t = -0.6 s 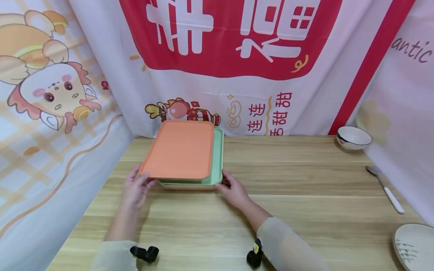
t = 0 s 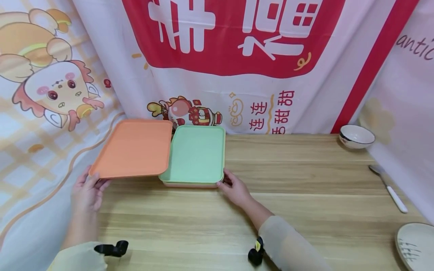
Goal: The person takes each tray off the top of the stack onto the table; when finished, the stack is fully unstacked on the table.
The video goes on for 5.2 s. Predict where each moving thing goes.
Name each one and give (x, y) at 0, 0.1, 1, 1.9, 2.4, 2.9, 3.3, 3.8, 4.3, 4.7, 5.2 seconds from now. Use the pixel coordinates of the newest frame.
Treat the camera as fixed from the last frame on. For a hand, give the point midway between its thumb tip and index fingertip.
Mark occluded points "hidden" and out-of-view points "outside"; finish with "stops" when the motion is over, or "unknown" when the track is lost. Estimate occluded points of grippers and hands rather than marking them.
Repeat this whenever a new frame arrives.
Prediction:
orange tray: (134, 148) (130, 150) (130, 160) (134, 164) stops
left hand: (94, 168) (89, 169) (84, 178) (93, 186) (114, 174) (155, 170) (161, 173) stops
right hand: (217, 175) (217, 175) (217, 175) (217, 176) (217, 176) (218, 175) (217, 175) (217, 175) (215, 170) (216, 167) (221, 166)

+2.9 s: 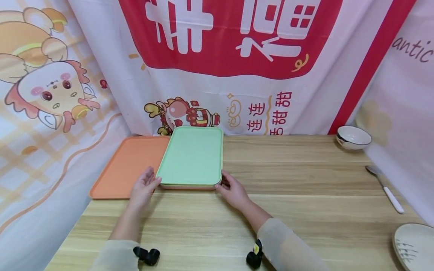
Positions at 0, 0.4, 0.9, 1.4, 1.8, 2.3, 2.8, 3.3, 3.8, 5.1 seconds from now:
green tray: (193, 155) (193, 155) (192, 155) (191, 153) (191, 153) (195, 152) (207, 143) (238, 142) (259, 153) (252, 159)
left hand: (152, 172) (158, 175) stops
right hand: (216, 177) (215, 176) (215, 176) (213, 171) (214, 168) (219, 167) (236, 160) (267, 160) (289, 170) (280, 174)

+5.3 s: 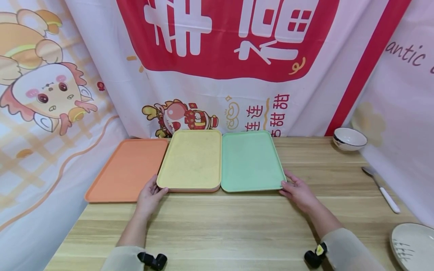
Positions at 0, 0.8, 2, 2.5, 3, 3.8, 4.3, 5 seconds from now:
yellow tray: (192, 159) (192, 159) (192, 159) (192, 159) (191, 159) (192, 157) (196, 154) (235, 142)
right hand: (278, 176) (276, 179) (225, 174) (213, 178) (213, 178) (212, 169) (219, 165) (261, 158)

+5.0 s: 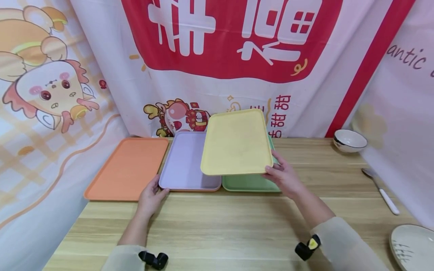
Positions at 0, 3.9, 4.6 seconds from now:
yellow tray: (237, 142) (311, 164) (311, 164)

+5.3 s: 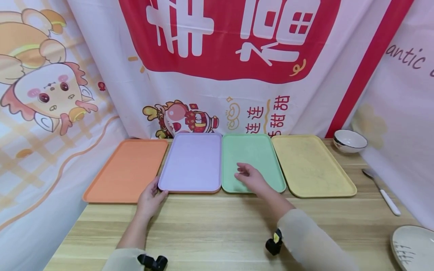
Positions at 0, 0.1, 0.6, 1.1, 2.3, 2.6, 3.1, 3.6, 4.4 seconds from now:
purple tray: (193, 162) (193, 162) (193, 162) (192, 162) (192, 160) (192, 159) (195, 158) (209, 156) (250, 152)
right hand: (233, 169) (228, 170) (214, 175) (216, 177) (216, 173) (215, 170) (219, 169) (236, 166) (279, 160)

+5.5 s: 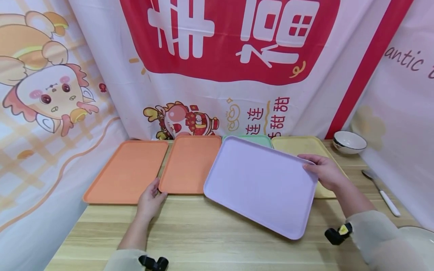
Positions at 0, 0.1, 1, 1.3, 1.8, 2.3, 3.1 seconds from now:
purple tray: (262, 184) (260, 188) (262, 213) (260, 219) (260, 227) (259, 231) (257, 236)
right hand: (296, 161) (295, 162) (286, 173) (283, 178) (280, 186) (279, 191) (278, 197)

